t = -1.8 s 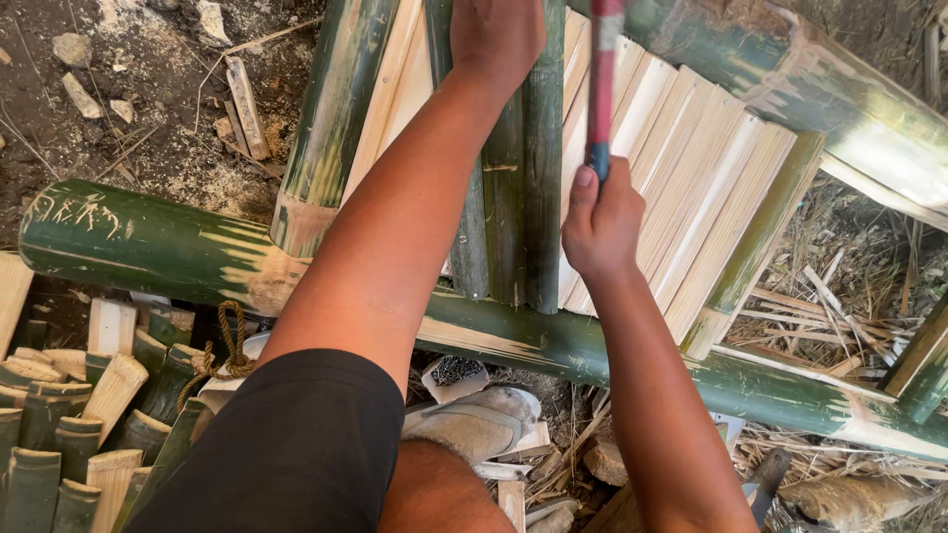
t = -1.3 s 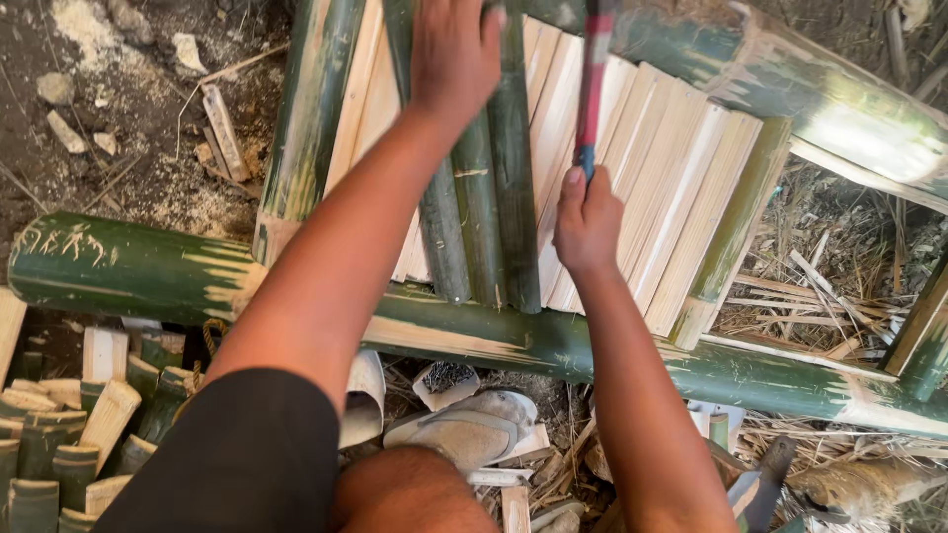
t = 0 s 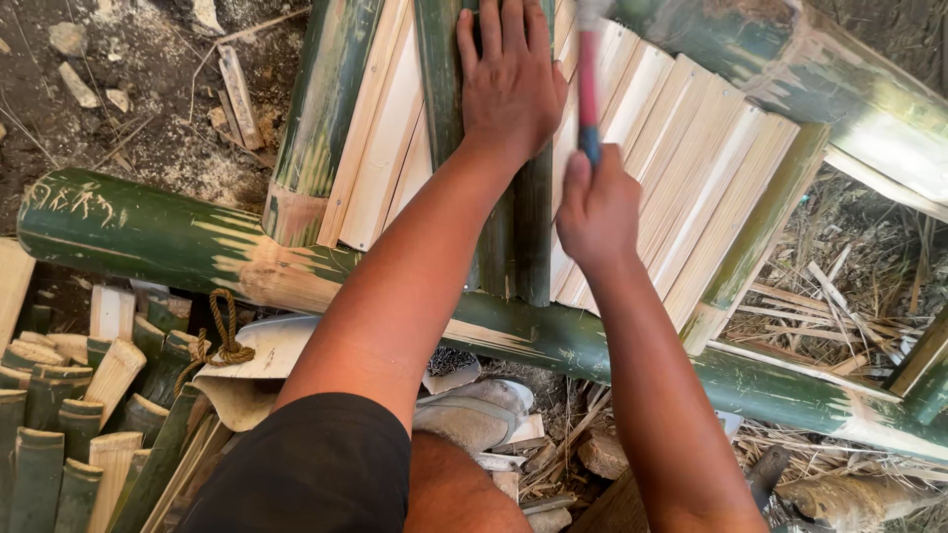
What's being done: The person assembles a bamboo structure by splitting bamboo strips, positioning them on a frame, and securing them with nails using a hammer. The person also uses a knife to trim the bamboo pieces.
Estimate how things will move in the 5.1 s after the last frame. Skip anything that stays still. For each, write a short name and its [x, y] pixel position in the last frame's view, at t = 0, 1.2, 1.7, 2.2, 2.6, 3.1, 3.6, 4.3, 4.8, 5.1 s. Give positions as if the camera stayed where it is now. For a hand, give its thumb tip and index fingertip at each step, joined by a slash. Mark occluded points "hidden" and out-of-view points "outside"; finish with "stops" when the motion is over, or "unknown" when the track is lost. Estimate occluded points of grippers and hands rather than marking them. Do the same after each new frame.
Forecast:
claw hammer with red handle: [588, 81] [596, 78] [582, 125] [604, 55] [618, 59] [619, 66] [585, 58] [471, 163] [529, 232] [529, 232]
green bamboo slat: hidden hidden hidden hidden hidden hidden hidden hidden [132, 370] [112, 359]
left hand: [555, 65]/outside [556, 66]/[552, 14] [552, 82]/[542, 32] [541, 79]/[535, 41] [542, 77]/[538, 37] [536, 75]/[531, 35] [532, 77]/[524, 37] [430, 343]/[425, 324] [282, 322]/[284, 306] [207, 287]/[168, 258]
right hand: [581, 153]/[585, 167] [629, 144]/[652, 141] [631, 146]/[652, 141] [626, 131]/[650, 137] [635, 125]/[649, 137] [626, 130]/[628, 147] [605, 130]/[613, 155] [493, 266]/[506, 220] outside/[243, 473] [275, 464]/[290, 415]

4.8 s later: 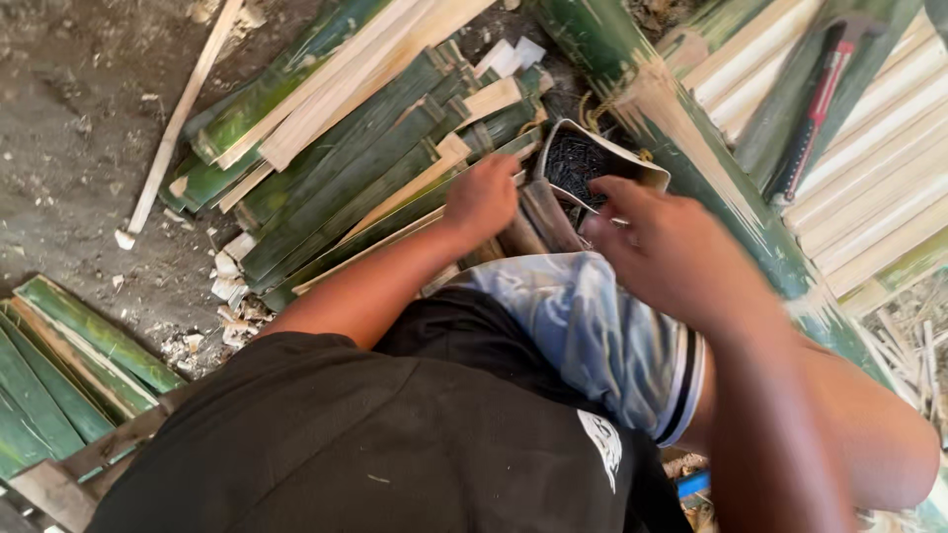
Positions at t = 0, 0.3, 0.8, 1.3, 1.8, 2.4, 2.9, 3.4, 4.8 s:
machete with blue handle: [828, 384] [828, 384] [828, 384] [828, 384] [719, 407] [746, 428] [752, 406] [773, 470] [720, 387]
green bamboo slat: [388, 200] [355, 199] [605, 168] [850, 471] [817, 447] [704, 387] [713, 388] [710, 387] [833, 400]
left hand: [509, 182]/[513, 171] [417, 169]/[398, 139] [688, 252]/[696, 241] [914, 393]/[900, 375] [801, 411]/[759, 408] [695, 383]/[667, 361] [700, 382]/[673, 357] [699, 383]/[676, 354] [817, 391]/[798, 366]
right hand: [600, 230]/[600, 191] [564, 231]/[568, 207] [743, 304]/[817, 260] [690, 484]/[722, 481] [664, 431]/[672, 445] [709, 432]/[699, 429] [703, 415]/[694, 422] [727, 449]/[721, 448] [681, 396]/[664, 397]

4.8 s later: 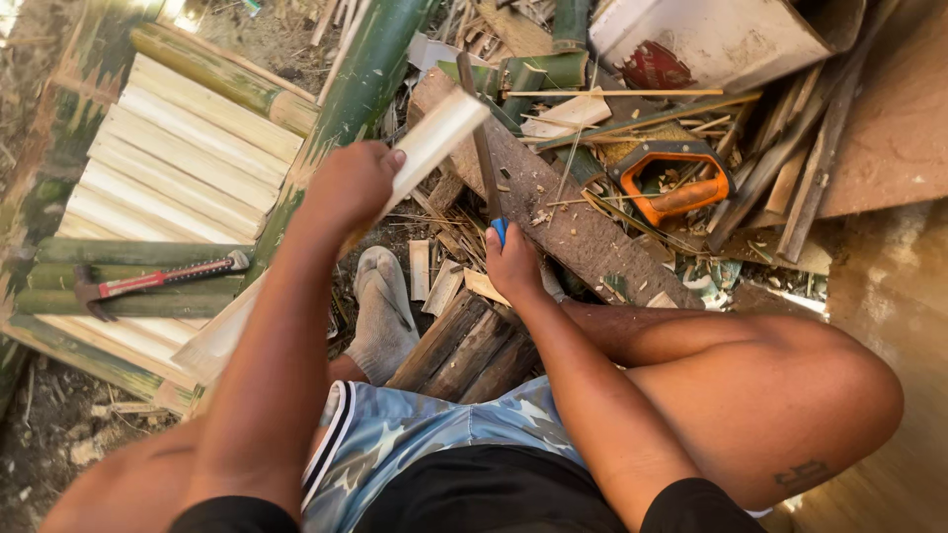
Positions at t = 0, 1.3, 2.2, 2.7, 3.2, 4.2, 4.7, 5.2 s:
machete with blue handle: [486, 166] [320, 169] [266, 114] [260, 137] [257, 104] [328, 165] [375, 204] [372, 208]
green bamboo slat: [344, 225] [247, 253] [252, 267] [258, 273] [253, 276] [271, 272] [277, 266] [271, 273]
left hand: [393, 155]/[381, 166] [277, 268]/[275, 257] [293, 255]/[289, 265] [295, 258]/[291, 270] [287, 263]/[283, 271] [287, 261]/[283, 268] [285, 252]/[281, 259] [283, 260]/[278, 269]
right hand: [489, 233]/[501, 241] [391, 233]/[397, 231] [339, 206]/[341, 180] [333, 194]/[335, 171] [336, 171]/[338, 152] [374, 168]/[373, 156] [386, 159]/[382, 147] [387, 155]/[383, 153]

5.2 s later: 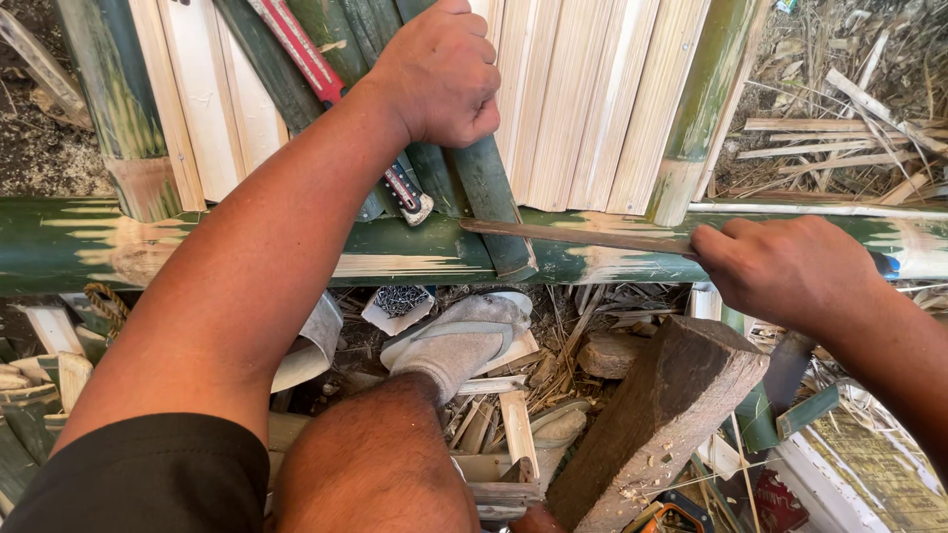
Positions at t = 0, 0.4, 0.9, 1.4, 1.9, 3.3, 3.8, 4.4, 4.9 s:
machete with blue handle: [622, 241] [749, 299] [749, 418] [756, 435] [753, 387] [710, 354] [721, 351] [684, 255] [691, 184]
green bamboo slat: [452, 89] [477, 94] [731, 365] [649, 390] [654, 392] [637, 356] [713, 275] [586, 100] [564, 124]
left hand: [484, 104]/[463, 97] [483, 100]/[462, 91] [671, 338]/[678, 282] [625, 354]/[594, 325] [615, 356]/[585, 336] [623, 337]/[630, 292] [678, 274]/[708, 222] [533, 124]/[574, 97] [525, 144]/[558, 100]
right hand: [716, 264]/[713, 248] [823, 361]/[826, 353] [617, 428]/[606, 428] [635, 421]/[643, 415] [645, 383]/[642, 387] [613, 366]/[601, 362] [625, 369]/[625, 363] [628, 324]/[640, 310] [661, 266]/[700, 244]

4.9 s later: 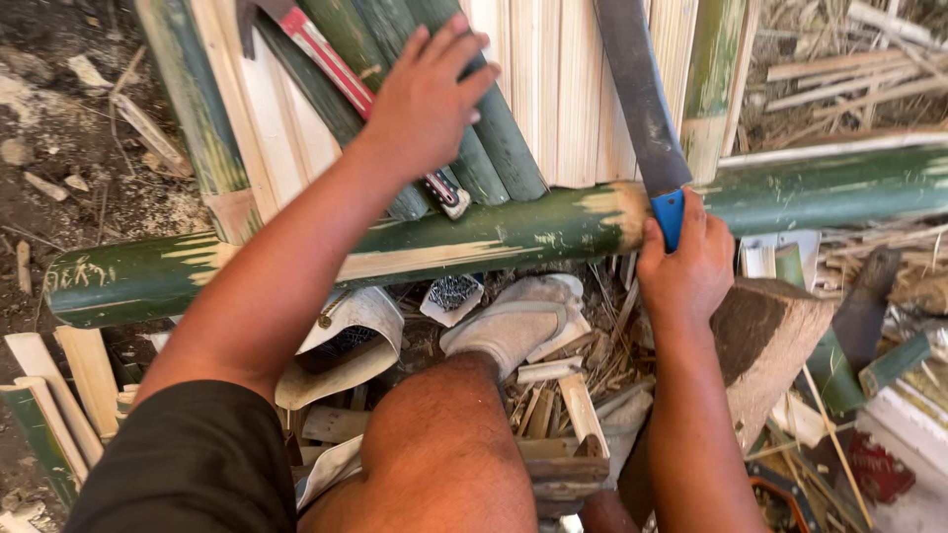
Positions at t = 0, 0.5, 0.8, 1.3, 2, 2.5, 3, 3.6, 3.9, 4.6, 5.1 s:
claw hammer with red handle: [353, 86] [288, 125] [302, 167] [577, 346] [529, 311] [514, 290] [493, 283] [501, 274] [496, 279] [505, 269] [510, 302]
machete with blue handle: [649, 126] [565, 165] stops
green bamboo slat: [474, 81] [410, 126] [410, 126] [410, 126] [410, 126] [428, 149] [440, 143] [436, 137] [448, 140] [450, 130] [453, 123]
left hand: [472, 120]/[493, 68] [439, 327]/[447, 315] [436, 327]/[440, 316] [455, 316]/[451, 306] [465, 211]/[461, 201] [484, 212]/[484, 211] [484, 210]/[481, 210] [470, 208]/[477, 184] [465, 183]/[456, 120] stops
right hand: [651, 229]/[690, 197] [383, 215]/[385, 161] [424, 224]/[426, 174] [604, 381]/[617, 369] [569, 336]/[573, 339] [565, 314]/[564, 318] [543, 305]/[553, 306] [555, 296]/[571, 304] [557, 305]/[564, 310] [560, 294]/[568, 305] [556, 321]/[563, 314]

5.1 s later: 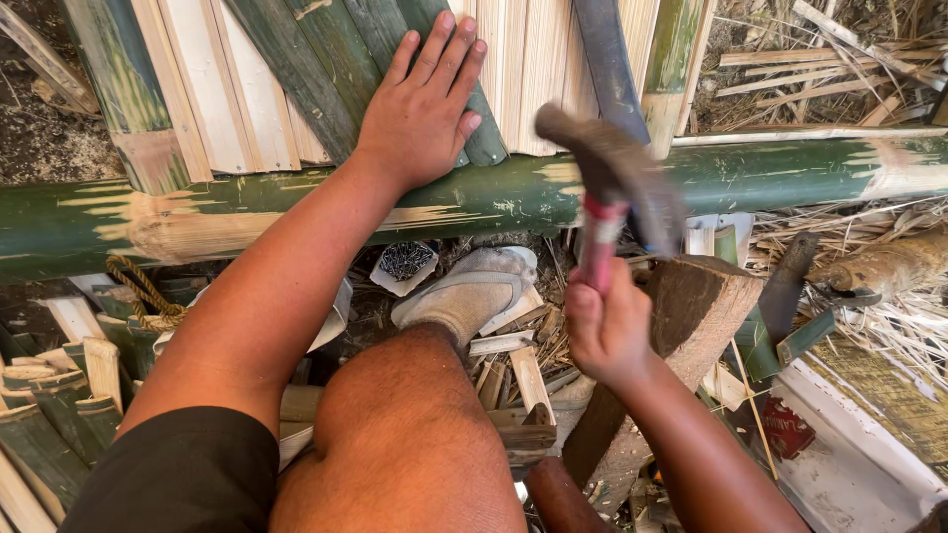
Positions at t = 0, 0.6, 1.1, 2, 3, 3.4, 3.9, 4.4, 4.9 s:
claw hammer with red handle: [598, 249] [557, 238] [553, 255] [542, 236] outside outside outside outside outside
green bamboo slat: [449, 52] [448, 46] [444, 41] outside stops
left hand: [475, 117]/[479, 42] [477, 116]/[481, 40] [476, 116]/[479, 38] [412, 271]/[425, 245] unknown
right hand: [579, 277]/[579, 270] [552, 271]/[559, 271] [540, 268]/[546, 263] [533, 259]/[535, 267] outside outside outside outside outside

